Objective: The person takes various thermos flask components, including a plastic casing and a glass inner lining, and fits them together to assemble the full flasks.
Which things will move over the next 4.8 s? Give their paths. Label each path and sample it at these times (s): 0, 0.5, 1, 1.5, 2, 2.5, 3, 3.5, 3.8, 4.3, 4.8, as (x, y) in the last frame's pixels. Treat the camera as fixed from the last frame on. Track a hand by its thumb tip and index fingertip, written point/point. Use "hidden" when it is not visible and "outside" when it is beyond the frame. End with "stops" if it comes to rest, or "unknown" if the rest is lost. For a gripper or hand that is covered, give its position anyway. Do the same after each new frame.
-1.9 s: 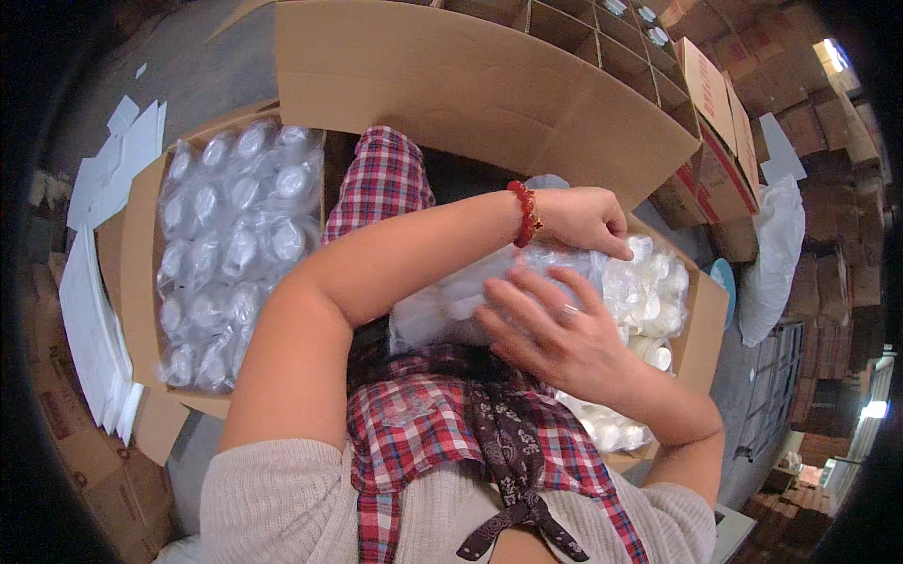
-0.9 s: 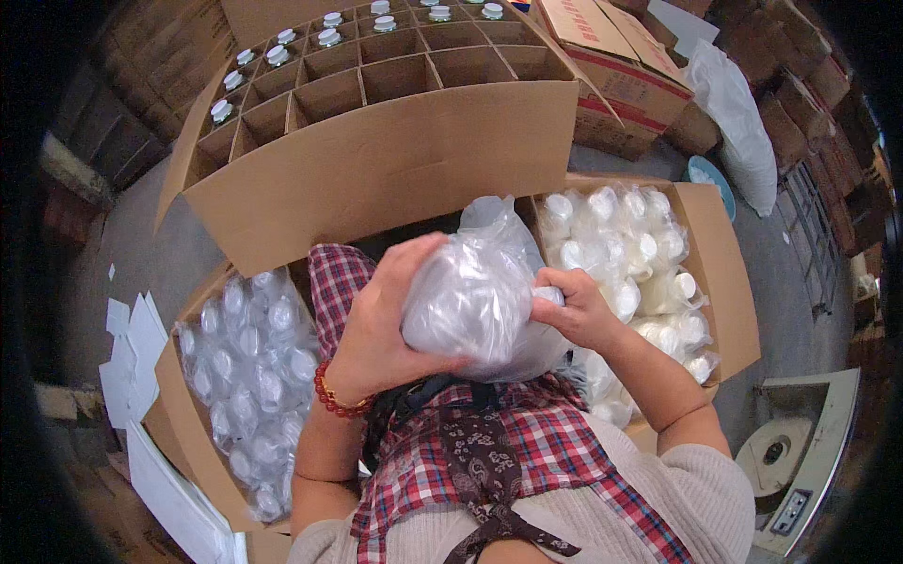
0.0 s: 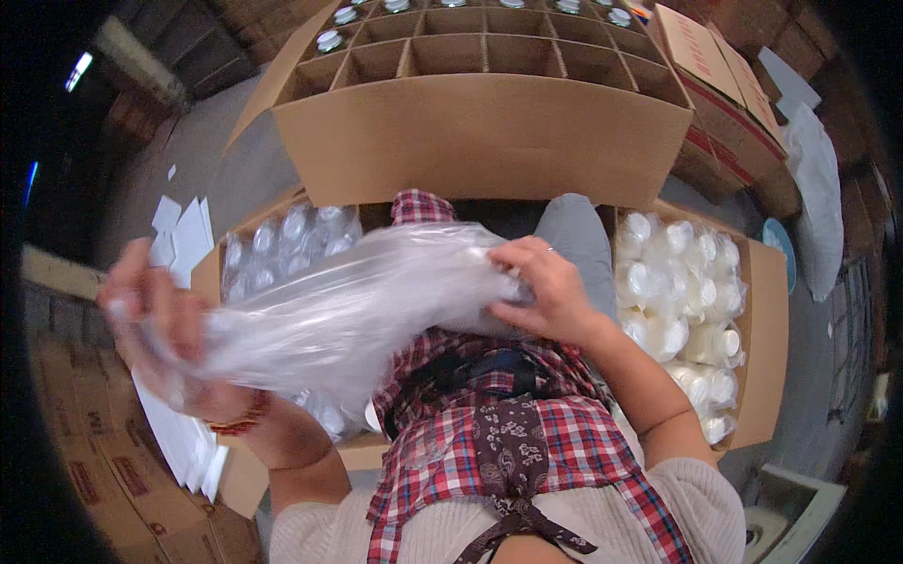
white plastic thermos casing with handle: (473, 286) (488, 285) (493, 291) (500, 294) (512, 295) (510, 293) (488, 289) (463, 293) (435, 310) (459, 327) (449, 326)
clear plastic bag: (339, 313) (306, 344) stops
white thermos cup lid: (462, 264) (438, 266) (434, 299) (415, 290) (386, 286) (337, 301) (350, 305) stops
round thermos base cap with black center: hidden hidden hidden hidden hidden hidden hidden hidden hidden (558, 297) (540, 300)
silvery glass liner with white stopper: hidden hidden hidden hidden (505, 288) (501, 276) (460, 269) (426, 291) (395, 320) (380, 359) (352, 355)
left hand: (130, 316)/(140, 285) (360, 330)/(343, 250) (411, 306)/(392, 264) (402, 321)/(382, 240) (371, 308)/(350, 253) (339, 310)/(302, 285) (316, 298)/(279, 277) (449, 321)/(418, 254) (424, 327)/(396, 284) (400, 362)/(365, 316) (368, 344)/(360, 318)
right hand: (496, 305)/(498, 257) (497, 293)/(515, 268) (503, 319)/(527, 303) (524, 319)/(543, 306) (555, 314)/(576, 306) (554, 306)/(573, 300) (526, 298)/(546, 292) (510, 315)/(527, 306) (581, 236)/(568, 230) (552, 265)/(518, 285) (534, 265)/(504, 279)

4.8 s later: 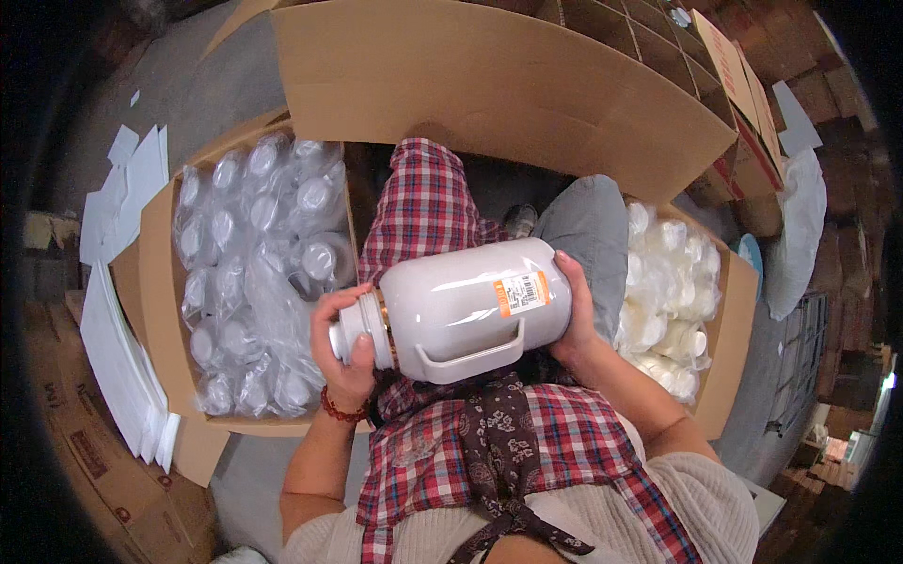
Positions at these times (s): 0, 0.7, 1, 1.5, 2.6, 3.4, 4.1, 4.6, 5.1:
white plastic thermos casing with handle: (463, 310) (453, 264) (483, 251) (487, 289) (444, 294) (457, 294) (543, 314) (544, 334) (511, 349)
round thermos base cap with black center: (560, 289) (610, 245) (617, 237) (616, 275) (572, 302) hidden hidden hidden (499, 279)
silvery glass liner with white stopper: (340, 340) hidden hidden hidden (514, 294) (514, 319) (513, 366) stops
translucent gasket ring: hidden hidden hidden hidden hidden hidden hidden (518, 380) (471, 381)
left hand: (365, 331)/(350, 293) (283, 259)/(300, 230) (348, 228)/(363, 217) (350, 268)/(360, 243) (345, 258)/(380, 248) (352, 290)/(331, 254) (496, 433)/(483, 395) (493, 410)/(491, 397) (425, 401)/(453, 364)
right hand: (564, 251)/(519, 257) (631, 260)/(575, 149) (615, 269)/(588, 191) (648, 254)/(586, 198) (584, 361)/(556, 357) (553, 249)/(501, 249) (577, 276)/(530, 279) (576, 282)/(530, 287) (570, 293)/(539, 287)

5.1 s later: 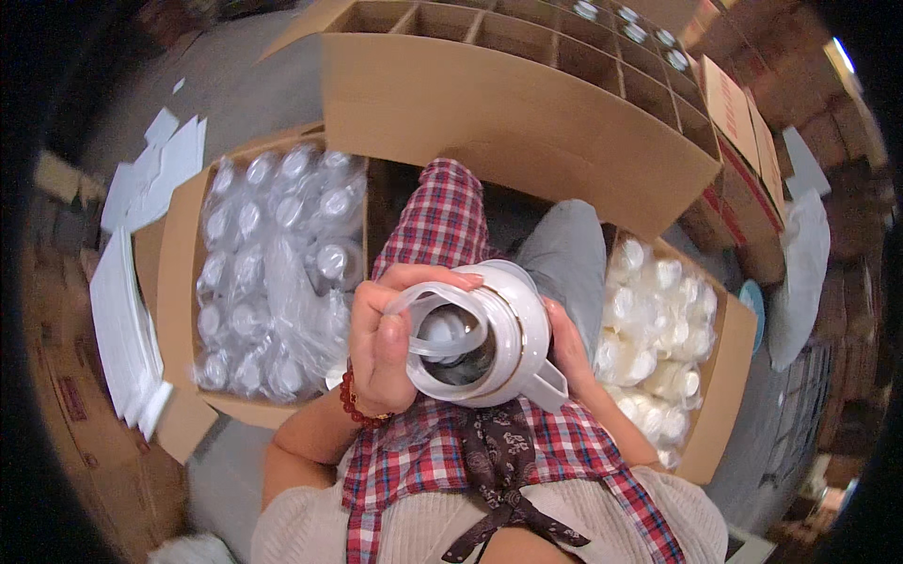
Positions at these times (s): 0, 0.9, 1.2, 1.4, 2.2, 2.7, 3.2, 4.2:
white plastic thermos casing with handle: (487, 336) (526, 341) (531, 337) (531, 343) (536, 343) (534, 345) (537, 345) (424, 295)
silvery glass liner with white stopper: (443, 336) (443, 336) hidden hidden hidden hidden hidden (519, 304)
translucent gasket ring: (435, 320) (586, 257) (520, 369) (522, 375) (530, 354) (531, 353) (531, 357) hidden
left hand: (394, 325)/(423, 307) (510, 425)/(509, 273) (543, 403)/(515, 253) (548, 409)/(531, 258) (545, 405)/(540, 270) (543, 400)/(541, 273) (542, 407)/(540, 280) (323, 283)/(333, 253)
right hand: (552, 304)/(526, 300) (581, 337)/(602, 298) (580, 412)/(537, 376) (577, 423)/(539, 394) (558, 413)/(553, 387) (555, 416)/(553, 389) (564, 411)/(564, 383) (552, 365)/(561, 287)

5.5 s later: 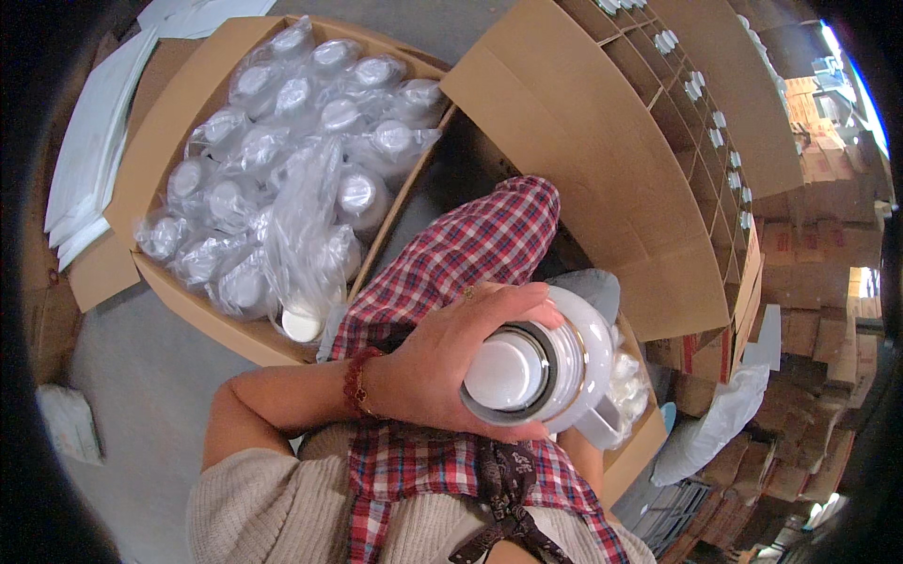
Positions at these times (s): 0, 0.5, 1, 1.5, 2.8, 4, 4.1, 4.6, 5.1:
white plastic thermos casing with handle: (553, 362) (405, 264) (416, 262) (479, 287) (509, 266) (528, 244) (528, 250) (559, 249) (458, 239)
round thermos base cap with black center: hidden (516, 331) (537, 312) (554, 317) (565, 287) (589, 268) (593, 270) (613, 281) (569, 307)
silvery glass liner with white stopper: (505, 372) (428, 279) (451, 278) hidden hidden hidden hidden hidden hidden
left hand: (528, 426)/(548, 290) (324, 210)/(358, 207) (335, 214)/(364, 214) (385, 217)/(416, 229) (371, 194)/(399, 193) (383, 176)/(409, 174) (386, 182)/(416, 183) (419, 168)/(432, 154) (412, 178)/(444, 188)
right hand: (558, 344)/(554, 321) (535, 343)/(557, 294) (518, 344)/(564, 277) (528, 371)/(592, 284) (592, 315)/(621, 253) (605, 293)/(631, 235) (589, 319)/(633, 247) (655, 302)/(642, 244) (571, 387)/(656, 290)

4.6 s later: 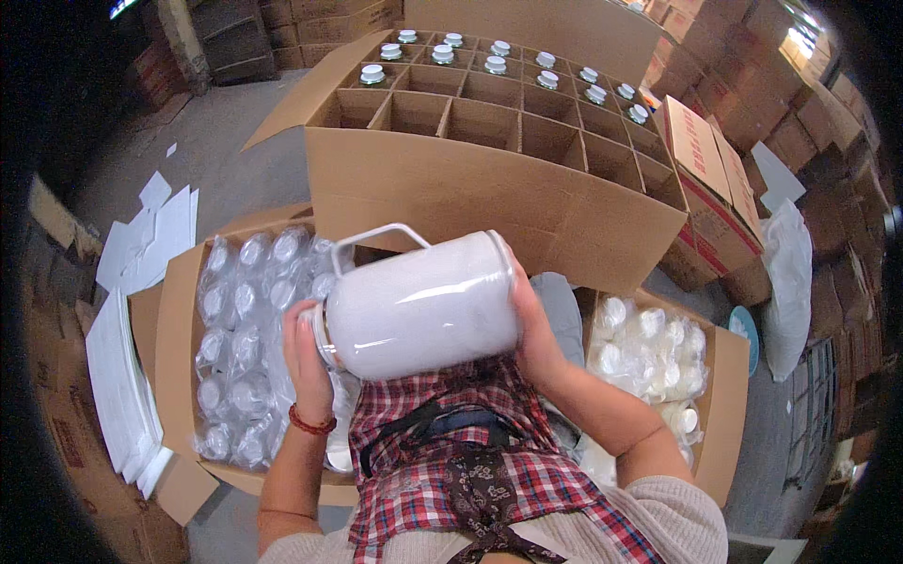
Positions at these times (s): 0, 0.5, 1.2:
white plastic thermos casing with handle: (419, 309) (386, 340) (399, 344)
round thermos base cap with black center: (508, 289) (475, 342) (489, 344)
left hand: (302, 322)/(315, 303) (321, 323)/(351, 313) (331, 333)/(352, 323)
right hand: (508, 293)/(491, 247) (470, 410)/(468, 295) (505, 370)/(505, 333)

